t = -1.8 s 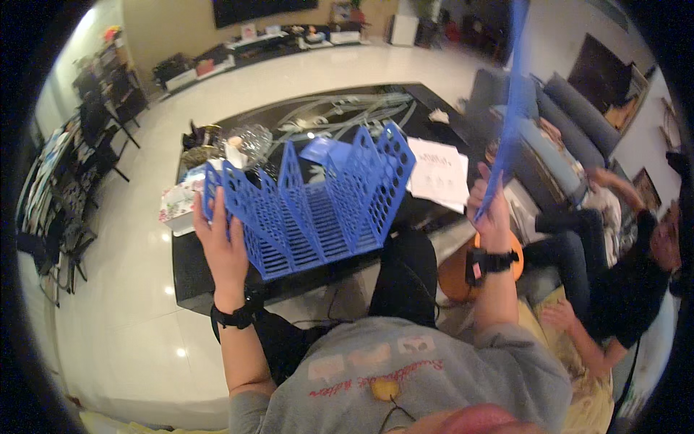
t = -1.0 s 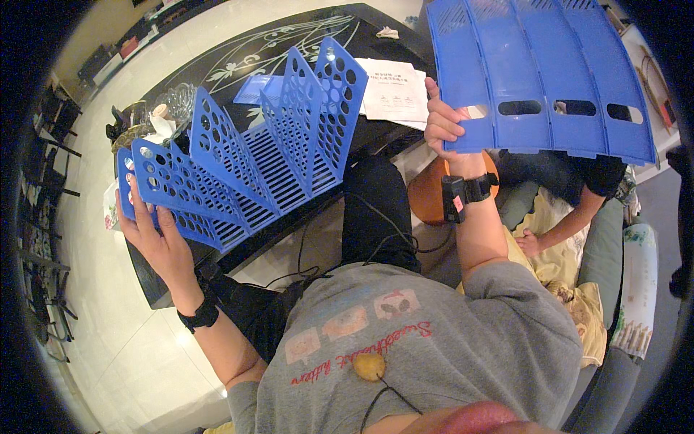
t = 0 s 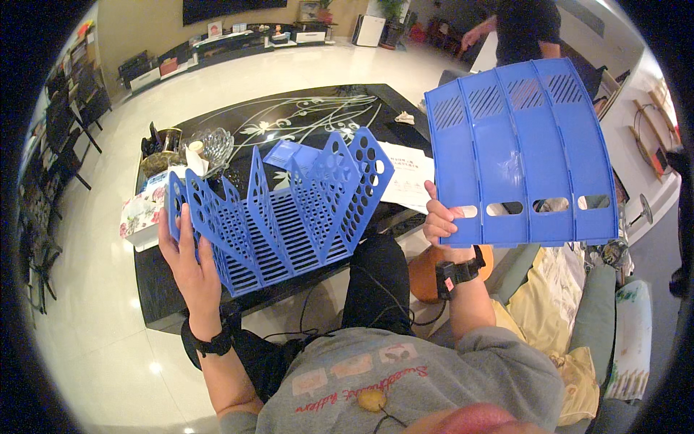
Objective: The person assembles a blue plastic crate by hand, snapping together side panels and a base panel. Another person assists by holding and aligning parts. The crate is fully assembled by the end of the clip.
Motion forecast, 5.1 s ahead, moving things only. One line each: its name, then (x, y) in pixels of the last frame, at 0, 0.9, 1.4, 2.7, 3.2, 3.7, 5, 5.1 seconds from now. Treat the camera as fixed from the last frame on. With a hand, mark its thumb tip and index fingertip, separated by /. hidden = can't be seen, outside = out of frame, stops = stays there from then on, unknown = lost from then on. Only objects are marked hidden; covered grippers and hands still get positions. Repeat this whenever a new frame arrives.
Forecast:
blue plastic crate base with perforated dividers: (276, 220) (274, 237) (278, 236) (269, 259) (267, 262) (267, 261) (266, 276) (267, 273)
large blue plastic panel with oval slots: (520, 152) (517, 108) (430, 70) (357, 82) (356, 79) (352, 89) (295, 111) (290, 113)
left hand: (199, 236)/(184, 206) (207, 232)/(195, 201) (220, 232)/(205, 198) (234, 236)/(210, 230) (221, 245)/(215, 233) (224, 242)/(220, 242) (192, 233)/(182, 220) (191, 232)/(183, 220)
right hand: (445, 193)/(424, 181) (474, 168)/(453, 172) (475, 149)/(457, 136) (448, 141)/(444, 131) (459, 136)/(445, 129) (459, 139)/(448, 139) (436, 140)/(437, 138) (442, 132)/(439, 133)

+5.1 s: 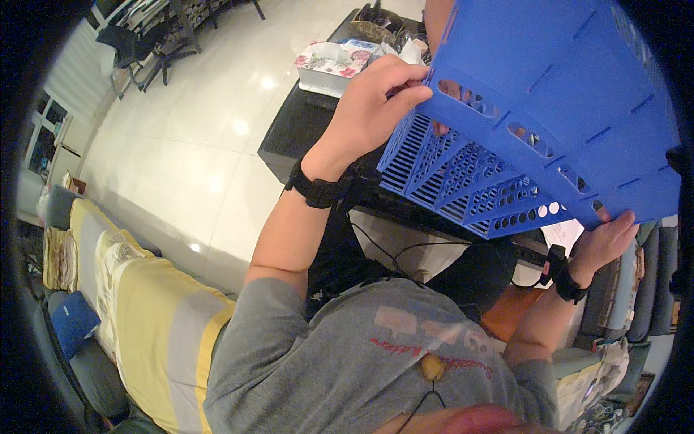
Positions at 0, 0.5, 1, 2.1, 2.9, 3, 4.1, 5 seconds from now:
large blue plastic panel with oval slots: (564, 92) (544, 72) (539, 76) (528, 87) (528, 87) (531, 88) (536, 92) (177, 5)
left hand: (425, 94)/(423, 79) (411, 81)/(411, 69) (413, 89)/(413, 74) (405, 91)/(406, 71) (398, 84)/(397, 69) (402, 85)/(401, 69) (419, 103)/(406, 52) (260, 90)/(239, 70)
right hand: (625, 207)/(620, 206) (655, 164)/(643, 162) (641, 168)/(629, 165) (631, 174)/(622, 169) (629, 172)/(623, 165) (627, 173)/(618, 169) (622, 198)/(614, 190) (587, 191)/(586, 183)

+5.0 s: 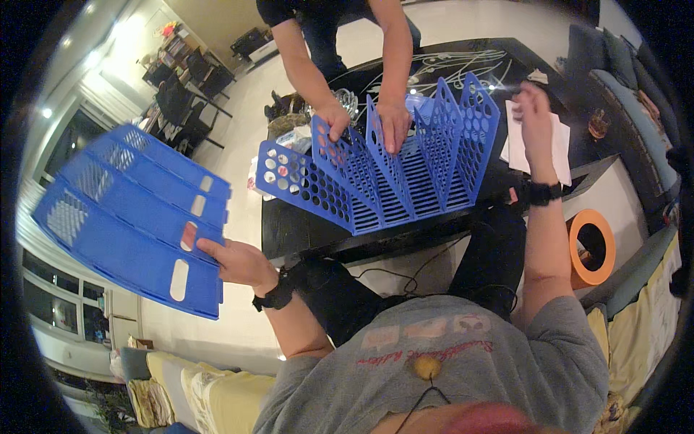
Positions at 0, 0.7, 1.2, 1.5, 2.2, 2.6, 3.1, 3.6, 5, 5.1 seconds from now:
blue plastic crate base with perforated dividers: (393, 168) (386, 182) (392, 180) (409, 169) (395, 169) (384, 171) (390, 183) (393, 161) (391, 173) (391, 173)
large blue plastic panel with oval slots: (136, 215) (252, 139) (268, 95) (287, 83) (306, 59) (303, 56) (313, 56) stops
left hand: (211, 232)/(192, 229) (297, 186)/(281, 177) (288, 138)/(275, 129) (305, 128)/(290, 118) (289, 94)/(285, 82) (290, 92)/(290, 81) (372, 268)/(334, 243) (327, 175)/(329, 158) (404, 86)/(421, 59) (401, 85)/(419, 59)
right hand: (521, 92)/(518, 85) (455, 221)/(453, 203) (449, 249)/(439, 235) (485, 179)/(484, 156) (448, 228)/(456, 219) (481, 188)/(476, 183) (401, 116)/(400, 105) (448, 126)/(453, 123) (419, 86)/(416, 75) (420, 85)/(417, 74)

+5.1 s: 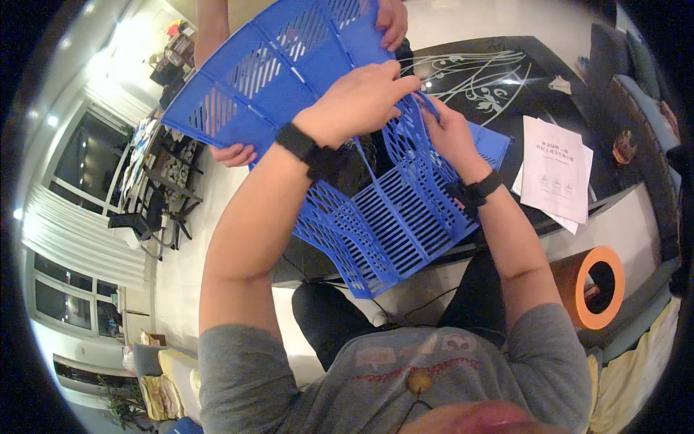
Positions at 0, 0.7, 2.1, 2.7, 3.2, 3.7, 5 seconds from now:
large blue plastic panel with oval slots: (285, 81) (301, 78) (265, 56) (266, 59) (276, 55) stops
left hand: (394, 115)/(416, 81) outside outside outside outside outside outside
right hand: (421, 108)/(417, 93) (434, 107)/(428, 87) (442, 110)/(435, 89) (442, 110)/(437, 88) (446, 111)/(440, 91) stops

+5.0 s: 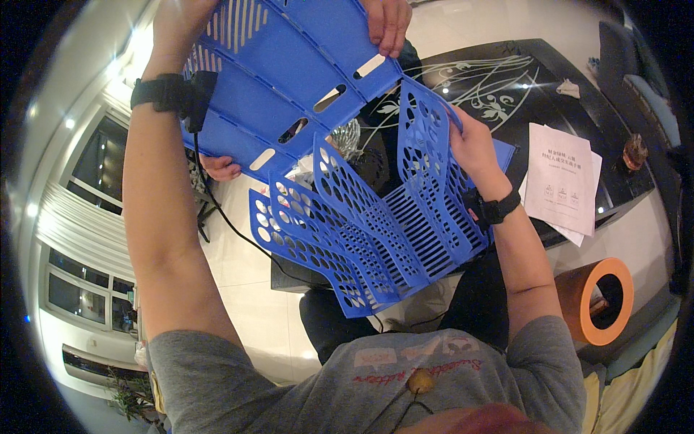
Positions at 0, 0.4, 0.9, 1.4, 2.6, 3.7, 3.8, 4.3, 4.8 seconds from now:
blue plastic crate base with perforated dividers: (380, 219) (380, 219) (379, 219) (376, 220) (381, 222) (395, 232) (391, 234) stops
large blue plastic panel with oval slots: (282, 76) (285, 76) (294, 75) (291, 78) (305, 82) (330, 97) (323, 97) (317, 103) (317, 100)
right hand: (447, 122)/(440, 103) (447, 122)/(441, 103) (446, 121)/(442, 102) (450, 112)/(442, 96) (419, 125)/(420, 114) (443, 139)/(426, 117) (436, 139)/(417, 117) (428, 142)/(403, 119) (425, 143)/(409, 120)

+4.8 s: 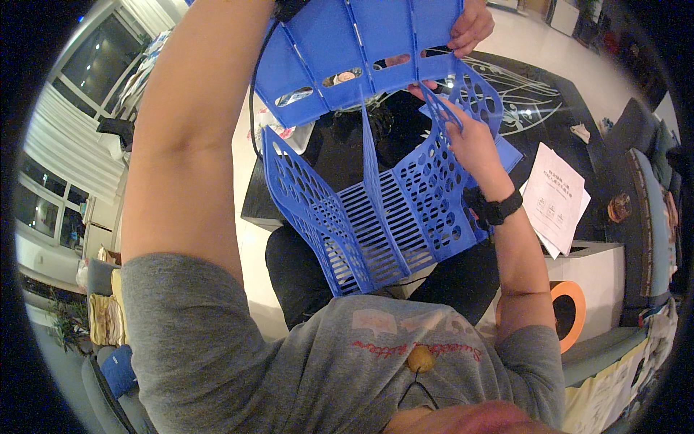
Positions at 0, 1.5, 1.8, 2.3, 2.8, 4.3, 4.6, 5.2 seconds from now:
blue plastic crate base with perforated dividers: (377, 209) (373, 199) (370, 193) (370, 186) stops
large blue plastic panel with oval slots: (356, 38) (341, 44) (331, 43) (311, 40) (304, 39) (298, 38) (298, 38) (305, 37)
right hand: (446, 126)/(439, 98) (426, 107)/(426, 87) (464, 93)/(488, 67) (464, 89)/(457, 79) stops

